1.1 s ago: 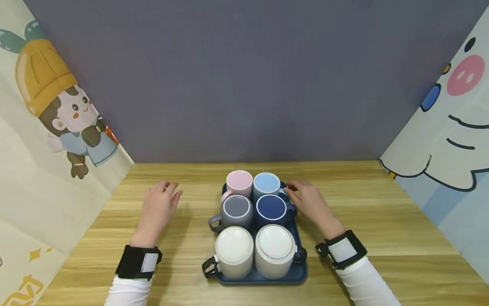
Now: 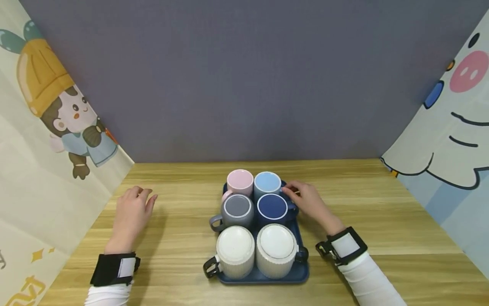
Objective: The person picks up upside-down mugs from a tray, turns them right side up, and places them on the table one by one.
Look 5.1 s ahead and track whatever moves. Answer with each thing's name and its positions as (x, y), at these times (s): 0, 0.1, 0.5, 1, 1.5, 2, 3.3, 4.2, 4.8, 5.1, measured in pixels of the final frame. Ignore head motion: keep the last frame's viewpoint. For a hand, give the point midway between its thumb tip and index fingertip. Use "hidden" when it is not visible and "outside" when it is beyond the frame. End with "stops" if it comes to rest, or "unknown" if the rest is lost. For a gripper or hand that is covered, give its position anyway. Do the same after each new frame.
light blue mug: (267, 185) (267, 185) (267, 185) (267, 185) (268, 186) (268, 185) (281, 160) (284, 149) (288, 142) (287, 140)
left hand: (152, 196) (150, 196) (151, 196) (151, 197) (150, 197) (153, 191) (194, 172) (231, 168) (254, 165) (262, 166)
right hand: (285, 191) (285, 191) (285, 192) (286, 193) (286, 194) (287, 191) (307, 169) (309, 160) (310, 157) (310, 154)

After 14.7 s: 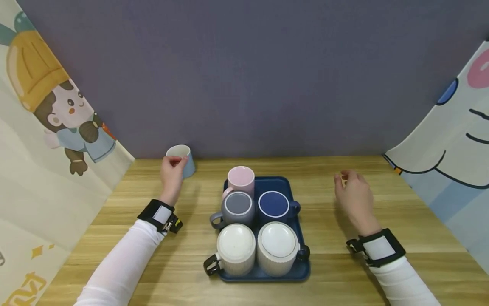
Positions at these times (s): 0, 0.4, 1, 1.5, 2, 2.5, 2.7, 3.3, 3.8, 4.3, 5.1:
pink mug: (241, 179) (241, 179) (241, 179) (241, 179) (241, 179) (241, 179) (237, 188) (237, 188) (233, 185) (227, 168) (235, 154)
left hand: (183, 158) (198, 166) (215, 177) (223, 191) (226, 197) (228, 200) (228, 200) (227, 199) (224, 194) (217, 177) (221, 165)
right hand: (345, 175) (341, 187) (331, 183) (324, 182) (319, 181) (312, 180) (310, 180) (305, 180) (305, 179) (301, 175) (296, 171)

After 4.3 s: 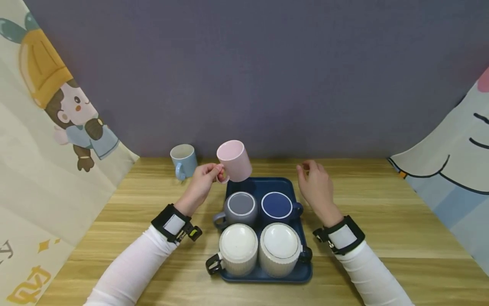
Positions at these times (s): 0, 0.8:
pink mug: (235, 161) (243, 146)
left hand: (224, 170) (229, 158)

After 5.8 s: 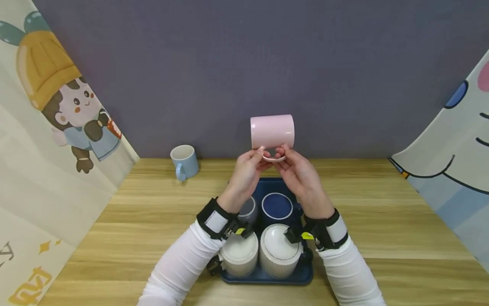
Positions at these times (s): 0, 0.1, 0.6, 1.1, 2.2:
pink mug: (273, 133) (273, 133) (270, 132) (272, 133) (257, 134)
left hand: (269, 151) (269, 151) (268, 152) (250, 154) (210, 173)
right hand: (287, 146) (287, 146) (288, 144) (290, 143) (263, 137)

